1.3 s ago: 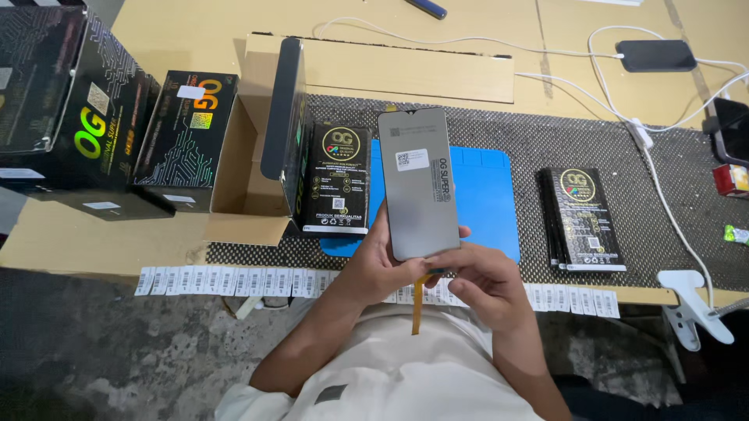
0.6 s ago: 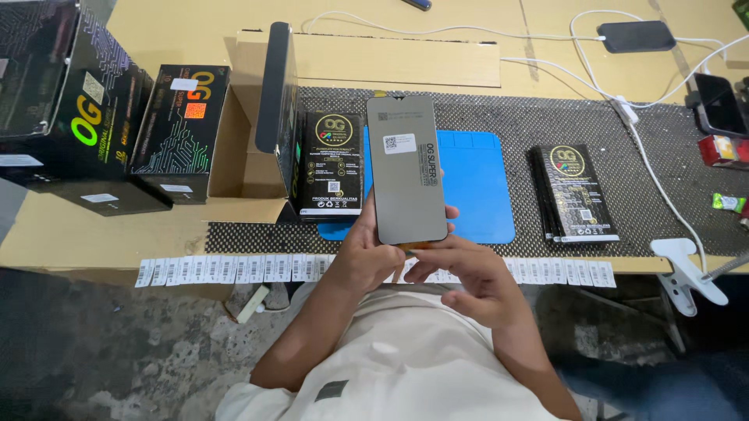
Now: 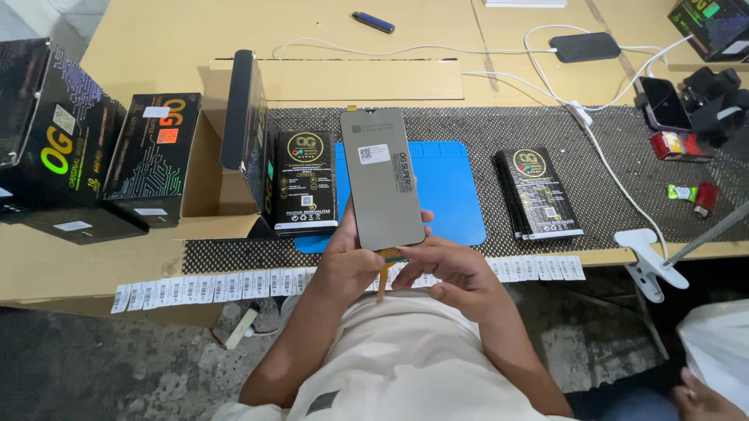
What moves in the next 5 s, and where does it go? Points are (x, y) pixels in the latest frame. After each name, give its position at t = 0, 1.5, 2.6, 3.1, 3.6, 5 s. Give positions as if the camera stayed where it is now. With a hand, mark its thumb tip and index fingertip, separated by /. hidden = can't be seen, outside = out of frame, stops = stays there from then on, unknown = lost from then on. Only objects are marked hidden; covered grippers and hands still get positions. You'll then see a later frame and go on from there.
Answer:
phone display panel with orange flex cable: (382, 179) (370, 177) (352, 161) (363, 169) (383, 181) (378, 168)
left hand: (382, 273)/(385, 185) (376, 264)/(369, 181) (366, 248)/(354, 170) (380, 224)/(374, 164) (389, 245)/(389, 192) (394, 215)/(394, 183)
right hand: (430, 297)/(403, 258) (423, 272)/(396, 262) (417, 326)/(382, 306) (412, 290)/(408, 276) (400, 260)/(404, 233) (383, 239)/(426, 160)

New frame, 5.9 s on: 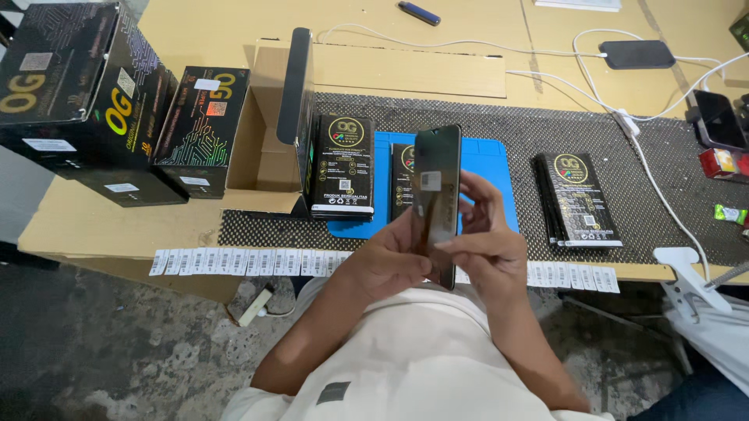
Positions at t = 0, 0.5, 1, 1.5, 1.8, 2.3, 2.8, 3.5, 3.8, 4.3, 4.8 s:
phone display panel with orange flex cable: (437, 206) (480, 251) (482, 252) (433, 200) (436, 197) (458, 192) (455, 191) (449, 227) (439, 234) (457, 242) (482, 198)
left hand: (439, 272)/(451, 212) (457, 324)/(477, 278) (453, 325)/(476, 277) (430, 255)/(427, 198) (426, 263)/(423, 183) (450, 267)/(464, 212) (444, 276)/(462, 244) (456, 262)/(470, 247) (447, 215)/(456, 200) (466, 196)/(478, 176) (435, 248)/(474, 249)
right hand: (454, 264)/(442, 255) (526, 215)/(513, 195) (538, 207)/(478, 170) (458, 215)/(494, 157) (438, 212)/(490, 154) (461, 194)/(484, 155) (456, 197)/(475, 149) (450, 231)/(461, 159) (441, 247)/(442, 170) (459, 258)/(461, 170) (481, 206)/(500, 169)

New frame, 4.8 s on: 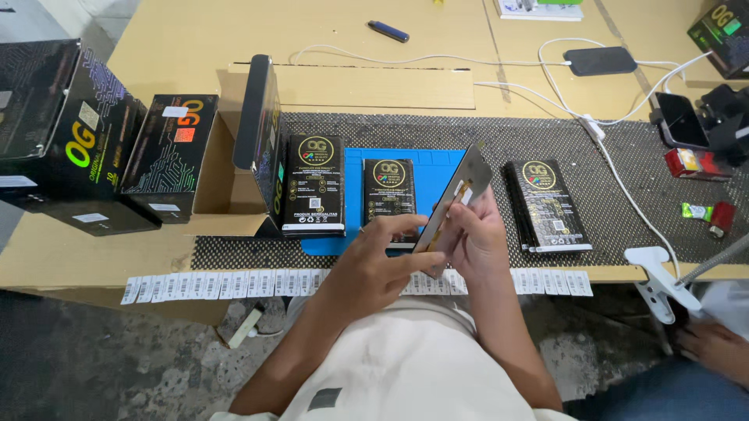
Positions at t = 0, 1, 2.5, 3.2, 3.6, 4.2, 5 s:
phone display panel with orange flex cable: (453, 210) (422, 203) (426, 217) (436, 235) (435, 242) (442, 247) (421, 237)
clear protective film with OG print: hidden (422, 203) (442, 298) (432, 307) (437, 320) (439, 322) (411, 311)
left hand: (406, 264)/(442, 264) (374, 252)/(380, 249) (382, 280)/(383, 255) (364, 274)/(361, 224) (362, 283)/(360, 232) (359, 281)/(356, 233) (342, 274)/(332, 219)
right hand: (455, 218)/(473, 180) (502, 203)/(501, 192) (521, 303)/(519, 300) (510, 312)/(505, 309) (513, 321)/(507, 317) (527, 325)/(516, 320) (503, 319)/(502, 312)

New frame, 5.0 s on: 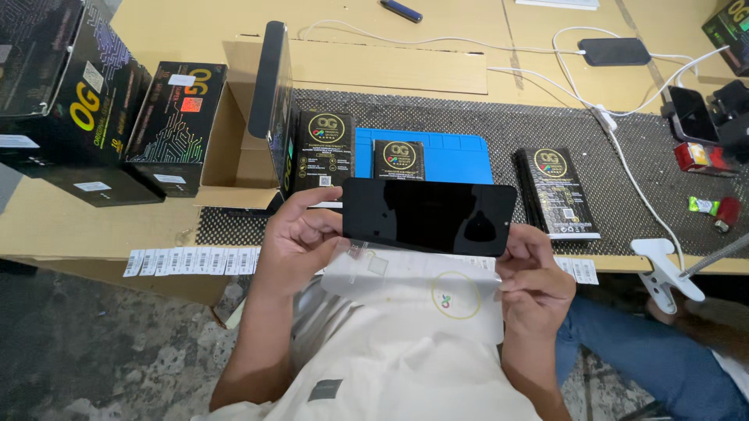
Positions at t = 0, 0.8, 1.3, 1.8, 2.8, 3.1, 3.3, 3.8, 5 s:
phone display panel with orange flex cable: (428, 216) (434, 215) (439, 223) (429, 219) (424, 237) (426, 237) (431, 239) (443, 241) (433, 178)
clear protective film with OG print: (415, 290) (443, 219) (440, 221) (429, 221) (424, 237) (426, 237) (431, 236) (441, 220) (433, 178)
left hand: (347, 251)/(338, 195) (361, 248)/(355, 191) (357, 249)/(352, 192) (341, 240)/(337, 191) (353, 239)/(368, 218) (350, 227)/(370, 223) (354, 231)/(375, 230) (373, 236)/(392, 229) (400, 237)/(396, 216)
right hand: (507, 301)/(505, 295) (527, 256)/(525, 254) (525, 249)/(535, 242) (507, 268)/(517, 259) (515, 249)/(513, 246) (514, 243)/(512, 240) (516, 235)/(515, 232) (527, 205)/(530, 208) (422, 293)/(409, 221)

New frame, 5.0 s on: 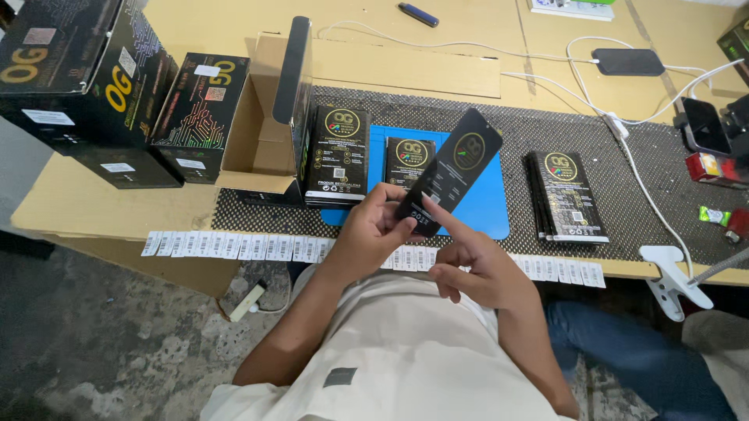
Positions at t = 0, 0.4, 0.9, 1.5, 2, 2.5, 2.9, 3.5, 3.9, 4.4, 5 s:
phone display panel with orange flex cable: (449, 172) (457, 181) (439, 171) (442, 177) (451, 200) (438, 211) (455, 168) (404, 110) (404, 132) (410, 166) (401, 160)
clear protective film with OG print: (449, 172) (457, 181) (439, 171) (442, 177) (451, 200) (438, 211) (455, 168) hidden hidden hidden hidden
left hand: (415, 228)/(411, 208) (407, 231)/(404, 209) (417, 235)/(403, 198) (428, 242)/(413, 200) (435, 241)/(433, 204) (435, 169)/(447, 155) (405, 158)/(416, 116) (400, 168)/(407, 137) (404, 223)/(412, 142) (406, 250)/(406, 173) (391, 239)/(395, 169)
right hand: (435, 282)/(425, 212) (555, 204)/(565, 162) (451, 252)/(437, 216) (446, 221)/(440, 201) (456, 231)/(450, 216) (445, 243)/(437, 226) (464, 203)/(458, 188) (406, 232)/(432, 163) (446, 285)/(434, 259) (566, 306)/(553, 296) (606, 301)/(599, 287)

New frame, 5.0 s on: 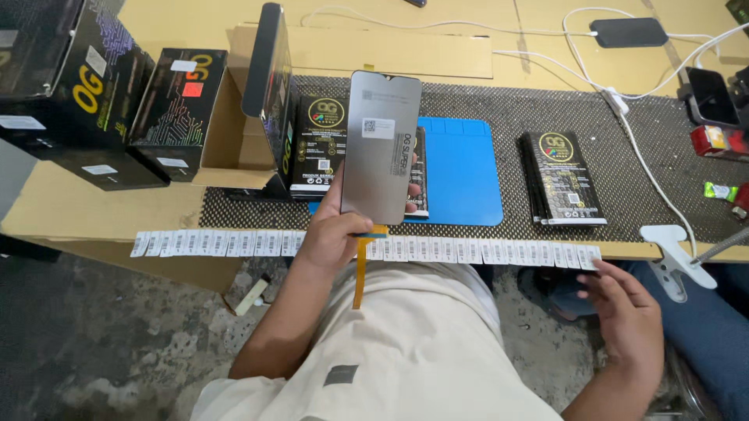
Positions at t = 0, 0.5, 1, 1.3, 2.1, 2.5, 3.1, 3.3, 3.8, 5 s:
phone display panel with orange flex cable: (380, 149) (394, 156) (407, 157) (421, 163) (420, 168) (425, 171) (389, 158) (390, 153) (405, 159) (528, 177)
small white barcode sticker: (594, 257) (594, 261) (559, 230) (417, 210) (399, 191) (406, 189) (380, 168) (383, 165) (394, 173) hidden
left hand: (373, 231)/(376, 158) (385, 233)/(396, 161) (394, 242)/(398, 165) (403, 256)/(403, 180) (419, 261)/(419, 177) (401, 242)/(409, 182) (405, 245)/(389, 164) (407, 227)/(388, 165) (402, 228)/(395, 170) (425, 239)/(423, 220)
right hand: (604, 284)/(597, 270) (609, 277)/(603, 268) (585, 242)/(574, 228) (424, 222)/(443, 196) (433, 163)/(506, 109) (431, 198)/(497, 117) (405, 255)/(441, 173) (390, 249)/(440, 163) (424, 236)/(449, 179) (530, 193)/(540, 185)

